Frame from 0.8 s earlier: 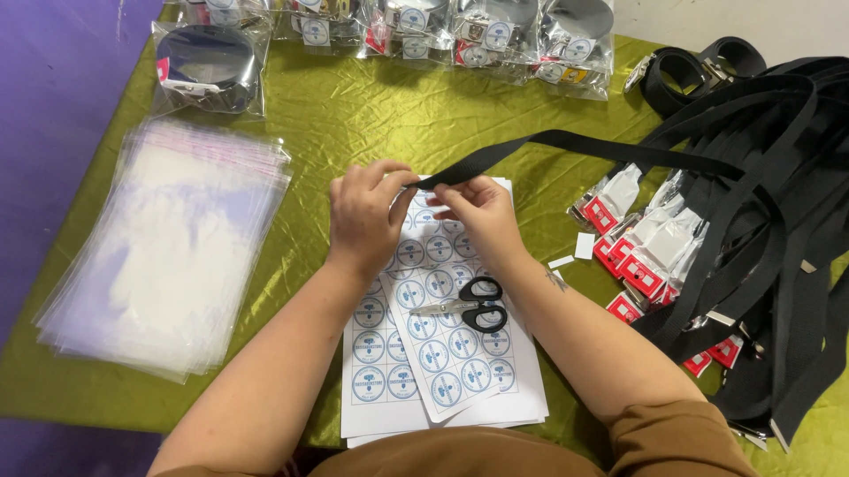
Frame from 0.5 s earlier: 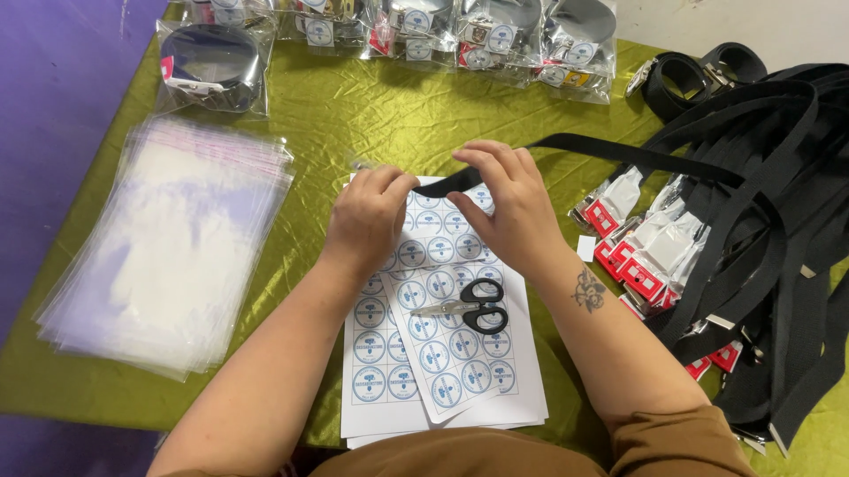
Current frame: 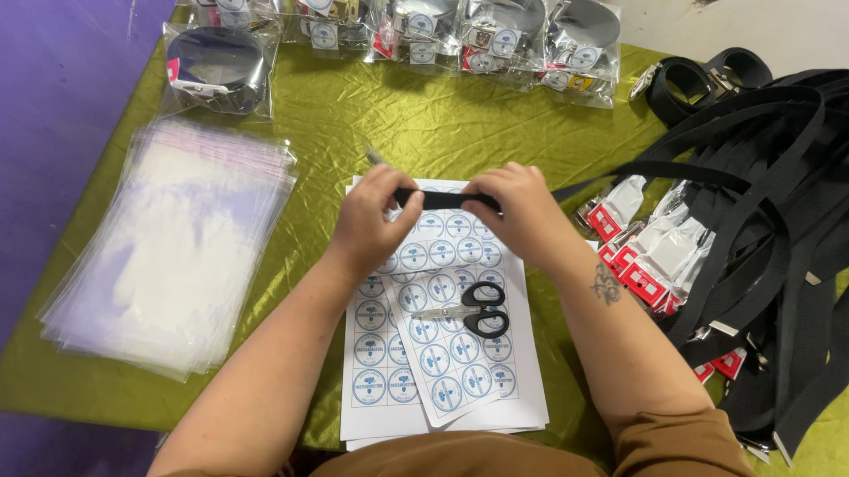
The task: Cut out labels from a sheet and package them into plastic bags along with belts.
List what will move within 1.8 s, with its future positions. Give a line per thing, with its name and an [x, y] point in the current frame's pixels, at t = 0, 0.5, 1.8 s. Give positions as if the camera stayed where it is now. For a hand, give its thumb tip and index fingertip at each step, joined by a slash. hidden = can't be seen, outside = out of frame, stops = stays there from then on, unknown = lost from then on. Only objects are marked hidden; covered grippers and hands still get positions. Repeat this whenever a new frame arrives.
black fabric belt with metal buckle: [568, 192] [603, 211] [484, 202]
left hand: [420, 196]/[415, 196] [442, 218]/[430, 203] [421, 212]/[411, 219]
right hand: [466, 207]/[467, 199] [496, 210]/[489, 205] [529, 207]/[519, 193]

